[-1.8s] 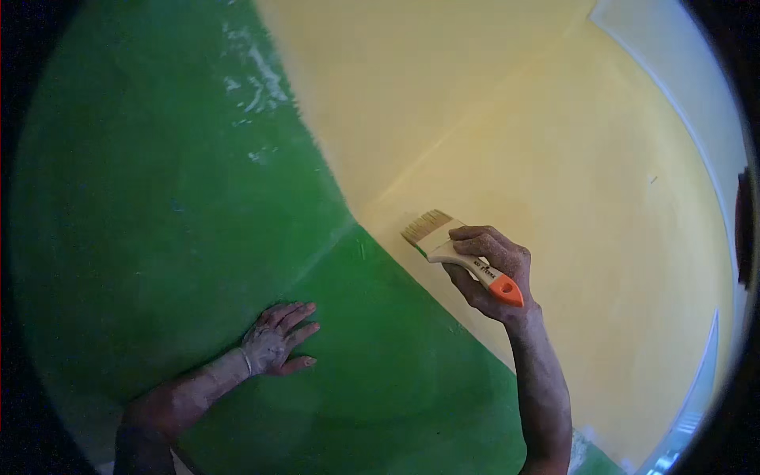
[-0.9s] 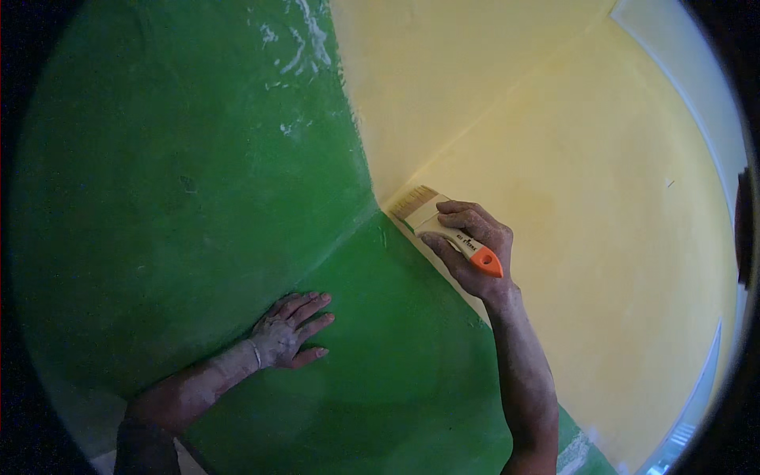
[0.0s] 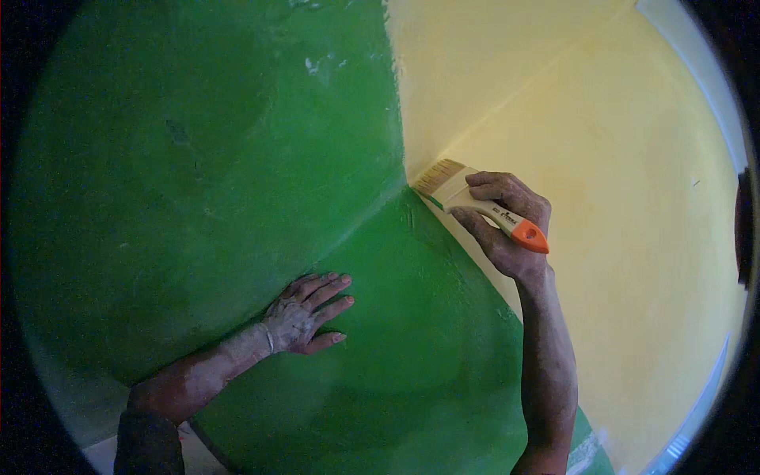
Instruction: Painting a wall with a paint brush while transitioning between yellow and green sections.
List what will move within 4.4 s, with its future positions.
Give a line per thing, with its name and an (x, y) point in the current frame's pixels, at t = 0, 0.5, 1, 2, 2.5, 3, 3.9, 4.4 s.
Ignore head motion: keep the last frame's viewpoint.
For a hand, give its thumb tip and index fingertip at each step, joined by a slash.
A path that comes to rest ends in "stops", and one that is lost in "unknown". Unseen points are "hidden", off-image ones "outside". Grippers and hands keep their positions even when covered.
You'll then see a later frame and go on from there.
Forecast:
wooden paintbrush with orange tip: (477, 203) (479, 203) (483, 204) (479, 192) (433, 174) (472, 210) (518, 250) (551, 276)
left hand: (340, 338)/(351, 299) (341, 338)/(352, 297) (341, 337)/(350, 296) (330, 326)/(338, 286) stops
right hand: (460, 214)/(477, 196) (465, 213)/(478, 195) (467, 217)/(481, 198) (456, 205)/(477, 188) (416, 186)/(430, 169) (453, 223)/(469, 204) (497, 265)/(518, 246) (531, 288)/(550, 271)

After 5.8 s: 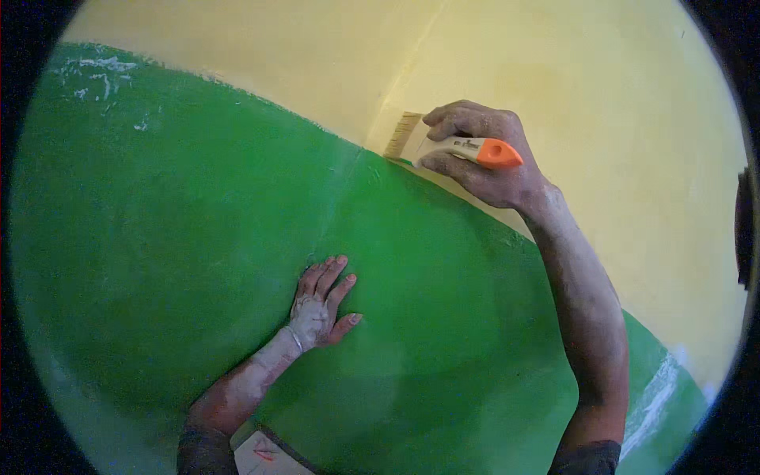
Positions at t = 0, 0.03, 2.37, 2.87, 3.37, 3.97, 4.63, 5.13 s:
wooden paintbrush with orange tip: (448, 145) (454, 148) outside outside outside hidden outside outside
right hand: (427, 163)/(433, 139) (432, 166)/(438, 141) outside outside outside unknown

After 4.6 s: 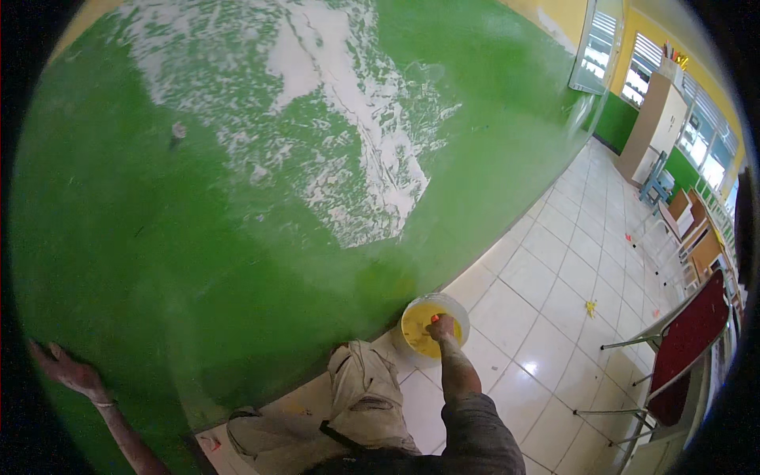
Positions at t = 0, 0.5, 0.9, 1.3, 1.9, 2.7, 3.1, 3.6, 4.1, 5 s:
wooden paintbrush with orange tip: (433, 323) (452, 316) (539, 224) hidden hidden hidden hidden hidden hidden hidden
right hand: (426, 329)/(433, 323) (452, 310)/(454, 314) (550, 238)/(541, 221) unknown

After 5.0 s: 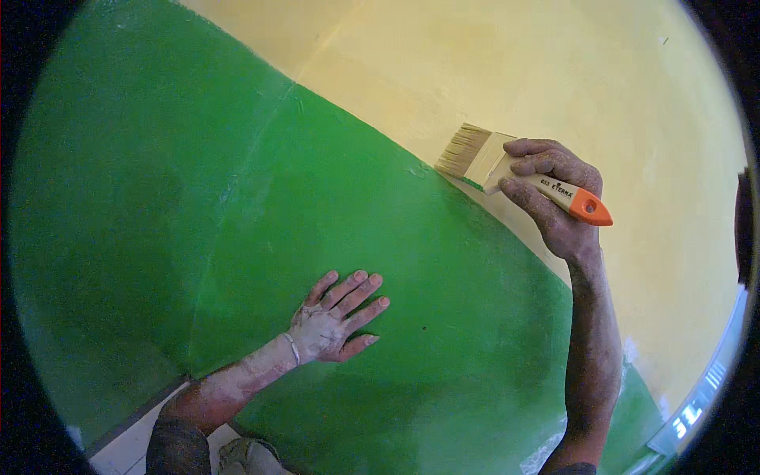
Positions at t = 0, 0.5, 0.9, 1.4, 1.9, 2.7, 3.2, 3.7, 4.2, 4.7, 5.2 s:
wooden paintbrush with orange tip: (520, 175) (539, 188) (552, 199) (570, 216) (585, 235) (610, 207) (560, 197) (594, 215) (579, 227) (562, 186) (544, 197)
right hand: (510, 185)/(516, 172) (529, 201)/(536, 188) (540, 211)/(548, 198) (560, 231)/(568, 215) (574, 249)/(584, 236) (625, 222)/(629, 194) (575, 199)/(576, 190) (611, 221)/(613, 210) (593, 226)/(596, 219) (573, 185)/(578, 178) (548, 196)/(556, 192)

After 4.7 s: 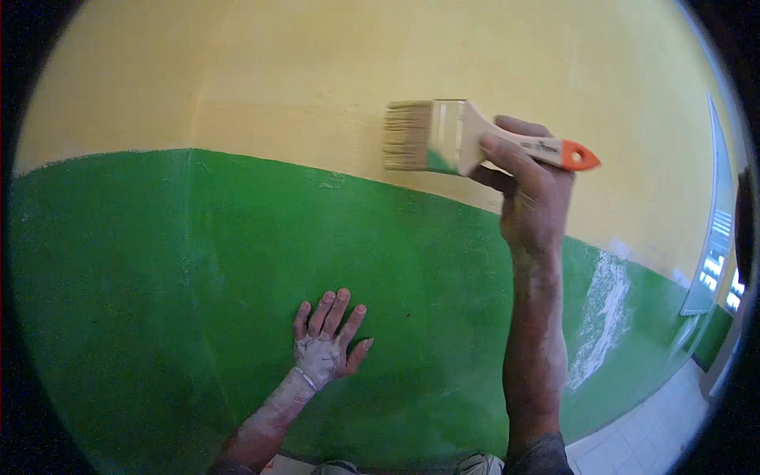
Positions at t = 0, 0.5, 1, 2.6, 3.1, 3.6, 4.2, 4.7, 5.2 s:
wooden paintbrush with orange tip: (482, 142) (470, 155) (513, 177) (571, 469) outside outside (635, 408) (611, 284) (509, 152)
right hand: (494, 140)/(498, 125) (473, 155)/(481, 143) (521, 178)/(527, 165) (570, 469)/(573, 468) outside outside (578, 462)/(571, 466) (623, 297)/(625, 278) (500, 149)/(504, 137)

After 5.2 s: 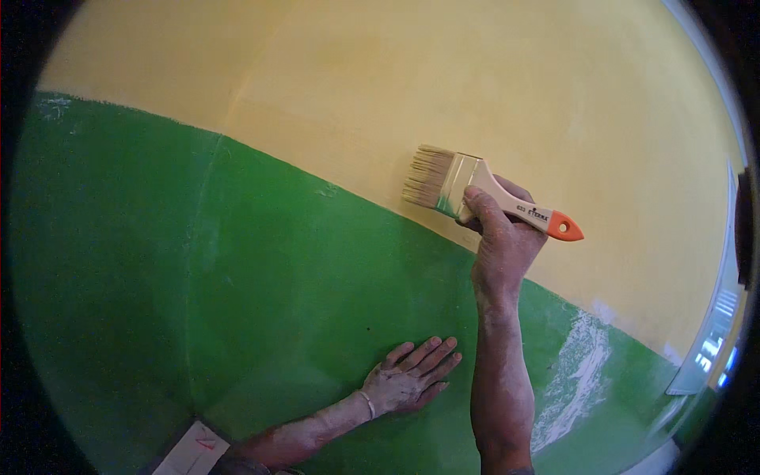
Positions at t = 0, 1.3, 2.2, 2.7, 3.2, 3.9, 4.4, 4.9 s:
wooden paintbrush with orange tip: (488, 196) (502, 211) (553, 252) (564, 245) (570, 263) (598, 285) (611, 297) (622, 307)
left hand: (442, 386)/(458, 355) (441, 386)/(457, 358) (437, 385)/(453, 355) (436, 386)/(451, 356) (434, 386)/(449, 356) (431, 384)/(444, 355) (426, 383)/(438, 354) (423, 381)/(434, 350)
right hand: (476, 191)/(487, 180) (493, 207)/(503, 198) (550, 251)/(558, 240) (566, 246)/(572, 234) (566, 264)/(573, 252) (598, 286)/(603, 275) (612, 298)/(617, 289) (622, 309)/(628, 299)

